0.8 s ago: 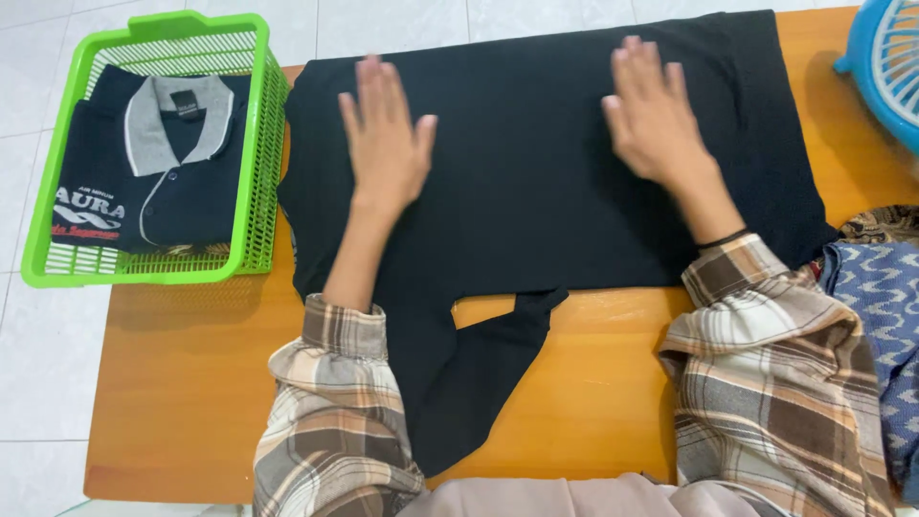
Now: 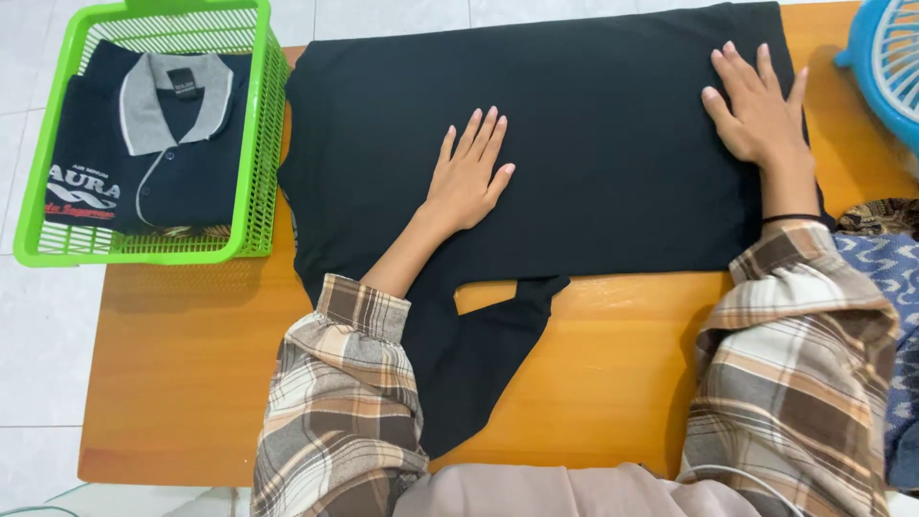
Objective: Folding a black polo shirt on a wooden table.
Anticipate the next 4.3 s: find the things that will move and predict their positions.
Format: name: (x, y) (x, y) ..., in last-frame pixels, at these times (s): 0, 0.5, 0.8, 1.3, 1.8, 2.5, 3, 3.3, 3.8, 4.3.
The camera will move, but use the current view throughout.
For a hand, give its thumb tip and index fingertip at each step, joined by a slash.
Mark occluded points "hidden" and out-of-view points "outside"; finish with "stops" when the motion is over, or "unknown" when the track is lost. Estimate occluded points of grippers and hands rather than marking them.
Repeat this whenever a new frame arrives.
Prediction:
bundle of blue and brown patterned clothes: (885, 276) (885, 276) (885, 276) (885, 276) (885, 276) (885, 276) (885, 276) (859, 297) (819, 385) (803, 371)
right hand: (705, 94)/(716, 51) (576, 161)/(601, 101) (551, 230)/(556, 166) (657, 200)/(700, 129) (616, 294)/(585, 234) (824, 195)/(832, 163) (918, 200)/(900, 215) (888, 234)/(894, 245) (773, 312)/(797, 330) (672, 222)/(680, 200)

